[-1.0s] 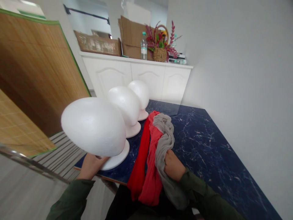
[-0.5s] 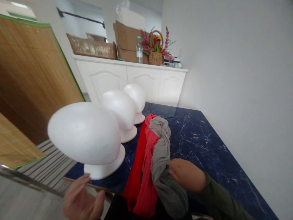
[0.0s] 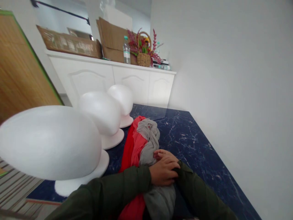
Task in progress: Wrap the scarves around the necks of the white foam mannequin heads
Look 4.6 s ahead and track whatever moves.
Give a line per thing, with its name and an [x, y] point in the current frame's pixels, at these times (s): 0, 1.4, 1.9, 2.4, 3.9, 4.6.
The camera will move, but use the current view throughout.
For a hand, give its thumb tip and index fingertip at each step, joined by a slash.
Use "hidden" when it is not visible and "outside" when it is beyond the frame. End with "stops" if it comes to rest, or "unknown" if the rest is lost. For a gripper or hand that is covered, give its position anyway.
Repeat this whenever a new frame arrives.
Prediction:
white foam mannequin head: [55, 147] [55, 147] [55, 144] [97, 150] [187, 133] [187, 133]
gray scarf: [151, 153] [151, 153] [151, 153] [151, 153] [154, 172] [166, 183]
right hand: [158, 155]/[154, 154] [158, 154]/[156, 152] [157, 155]/[156, 154] [168, 154]/[166, 144] [166, 178]/[171, 163] [188, 171]/[181, 171]

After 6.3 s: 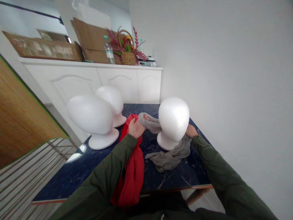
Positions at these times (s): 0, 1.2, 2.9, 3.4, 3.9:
white foam mannequin head: [174, 120] [174, 120] [174, 114] [178, 107] [181, 102]
gray scarf: [173, 156] [163, 155] [167, 142] [171, 127] [175, 117]
left hand: [136, 118]/[144, 116] [162, 154]/[165, 145] [155, 138]/[157, 134] [159, 147]/[158, 139] [152, 142]/[154, 135]
right hand: [182, 129]/[183, 127] [169, 151]/[167, 148] [179, 138]/[175, 137] unknown

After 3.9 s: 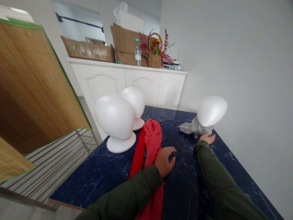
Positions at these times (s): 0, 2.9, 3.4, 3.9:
white foam mannequin head: [116, 119] [175, 142] stops
coral pink scarf: [153, 145] hidden outside [154, 219]
left hand: [174, 158]/[176, 150] [174, 164]/[170, 147] outside [112, 157]/[113, 173]

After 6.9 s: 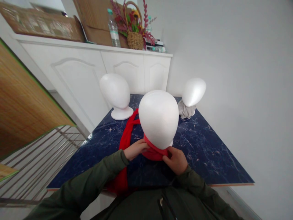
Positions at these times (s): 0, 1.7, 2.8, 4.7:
white foam mannequin head: [158, 120] [169, 114] [220, 112] [220, 112]
white foam mannequin head: [116, 93] [116, 93] [116, 93] [151, 106]
coral pink scarf: [155, 152] [160, 142] [196, 129] [196, 129]
bright red scarf: [125, 138] [125, 138] [129, 146] hidden
right hand: [164, 156]/[165, 156] [176, 141]/[180, 131] [201, 137]/[222, 136] unknown

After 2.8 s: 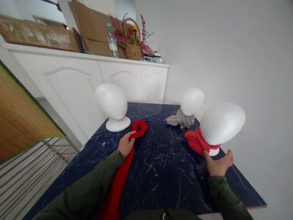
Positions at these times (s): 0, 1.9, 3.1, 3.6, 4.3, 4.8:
white foam mannequin head: [113, 104] [150, 119] [155, 140] stops
bright red scarf: [126, 164] hidden [150, 199] [178, 124] [169, 165] [160, 184]
left hand: [133, 138]/[136, 132] [156, 141]/[149, 127] [112, 190]/[121, 190] [96, 78]/[107, 77] [114, 139]/[116, 141] [150, 178]/[153, 175]

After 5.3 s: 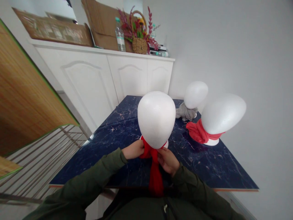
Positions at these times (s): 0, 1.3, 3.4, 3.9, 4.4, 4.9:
white foam mannequin head: [156, 120] [156, 120] [266, 154] [263, 154] [259, 154] [259, 154]
bright red scarf: [154, 159] [151, 159] [217, 176] [217, 173] [216, 167] [216, 167]
left hand: [151, 152]/[155, 152] [154, 159]/[158, 150] [211, 178]/[217, 151] [200, 169]/[202, 152] [159, 148]/[161, 142] [153, 156]/[161, 153]
right hand: [155, 148]/[154, 147] [154, 156]/[150, 150] [246, 182]/[243, 172] unknown

